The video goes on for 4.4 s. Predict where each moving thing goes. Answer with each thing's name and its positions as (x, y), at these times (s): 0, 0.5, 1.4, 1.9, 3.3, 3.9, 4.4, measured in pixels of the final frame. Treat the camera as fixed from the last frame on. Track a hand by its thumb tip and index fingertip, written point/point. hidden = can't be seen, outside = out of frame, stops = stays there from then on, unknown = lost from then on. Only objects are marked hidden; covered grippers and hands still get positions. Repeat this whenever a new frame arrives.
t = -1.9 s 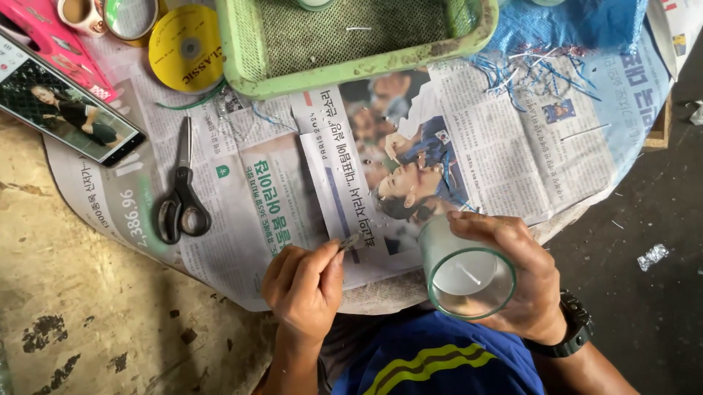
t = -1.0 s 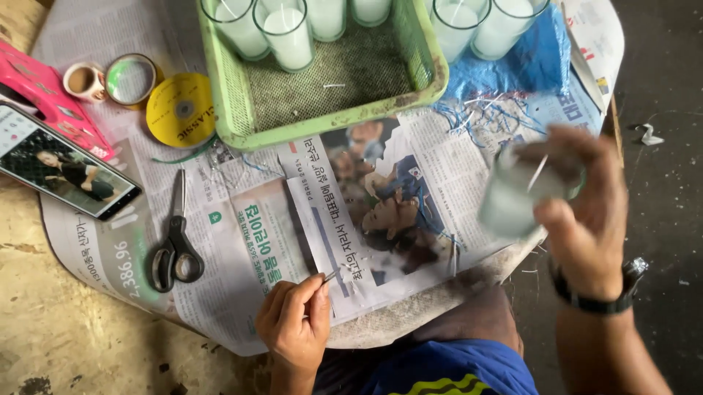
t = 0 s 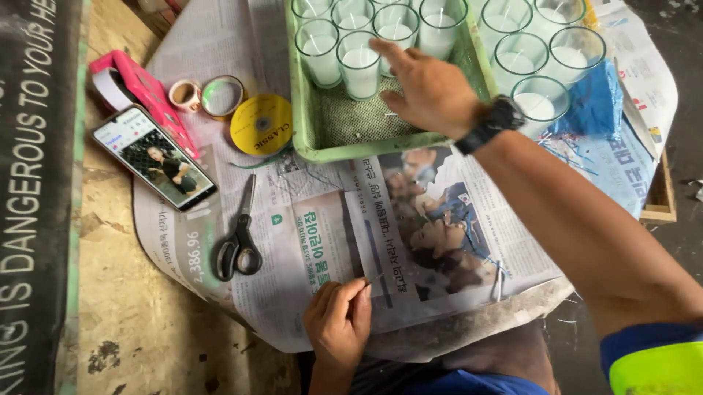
white candle in a clear glass: (360, 66) (416, 72) (526, 273) (623, 240) (610, 126) (588, 106) (588, 106)
small razor blade: (368, 283) (369, 284) (365, 281) (368, 279) (363, 277) (370, 272) (363, 268)
right hand: (388, 95)/(378, 43) (427, 113)/(451, 77) (527, 307)/(546, 234) (700, 249)/(609, 190) (581, 136)/(648, 93) (533, 186)/(509, 148) (498, 249)/(473, 232)

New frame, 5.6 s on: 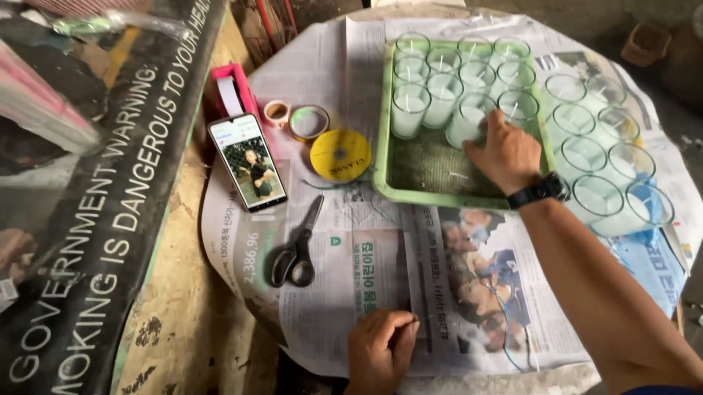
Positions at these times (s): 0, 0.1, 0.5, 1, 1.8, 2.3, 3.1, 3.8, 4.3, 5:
white candle in a clear glass: (470, 121) (470, 130) (572, 225) outside (525, 364) (543, 378) (510, 346) (500, 350) (504, 352) (505, 352)
small razor blade: (416, 319) (417, 316) (412, 314) (403, 317) outside (521, 394) (500, 364) hidden hidden hidden
left hand: (413, 320)/(413, 322) (413, 318)/(413, 320) (405, 320)/(403, 317) (394, 321)/(394, 318) outside (498, 380)/(494, 368) (475, 356)/(481, 364) (469, 361)/(464, 366) (463, 364)/(461, 372) (463, 365)/(460, 378)
right hand: (466, 143)/(485, 118) (464, 148)/(485, 120) (603, 242)/(589, 219) outside (562, 339)/(489, 309) (575, 366)/(506, 319) (497, 377)/(507, 315) (504, 353)/(475, 333) (495, 353)/(475, 334) (498, 357)/(475, 335)

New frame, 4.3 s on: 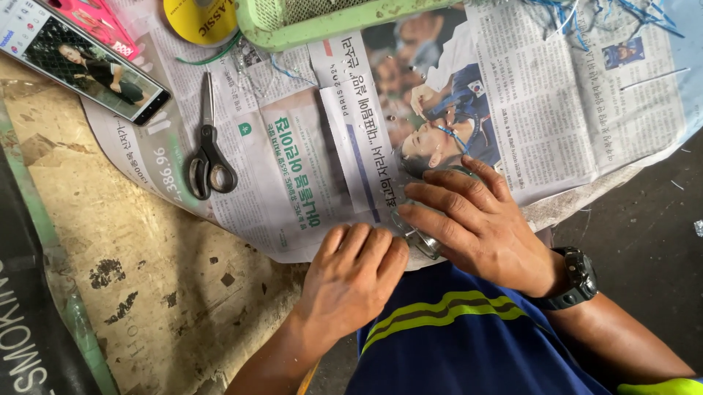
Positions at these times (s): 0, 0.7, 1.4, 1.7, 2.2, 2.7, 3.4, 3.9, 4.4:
left hand: (389, 244)/(392, 250) (387, 246)/(390, 257) (405, 245)/(405, 246) (408, 249)/(408, 248) (411, 252)/(409, 254) (414, 246)/(412, 247) (405, 248)/(404, 256) (413, 242)/(412, 244) (427, 241)/(409, 238)
right hand: (434, 220)/(403, 206) (435, 225)/(403, 208) (448, 218)/(413, 207) (445, 224)/(419, 204) (450, 219)/(419, 203) (442, 230)/(423, 202) (455, 218)/(419, 203) (430, 235)/(423, 201) (428, 238)/(423, 200)

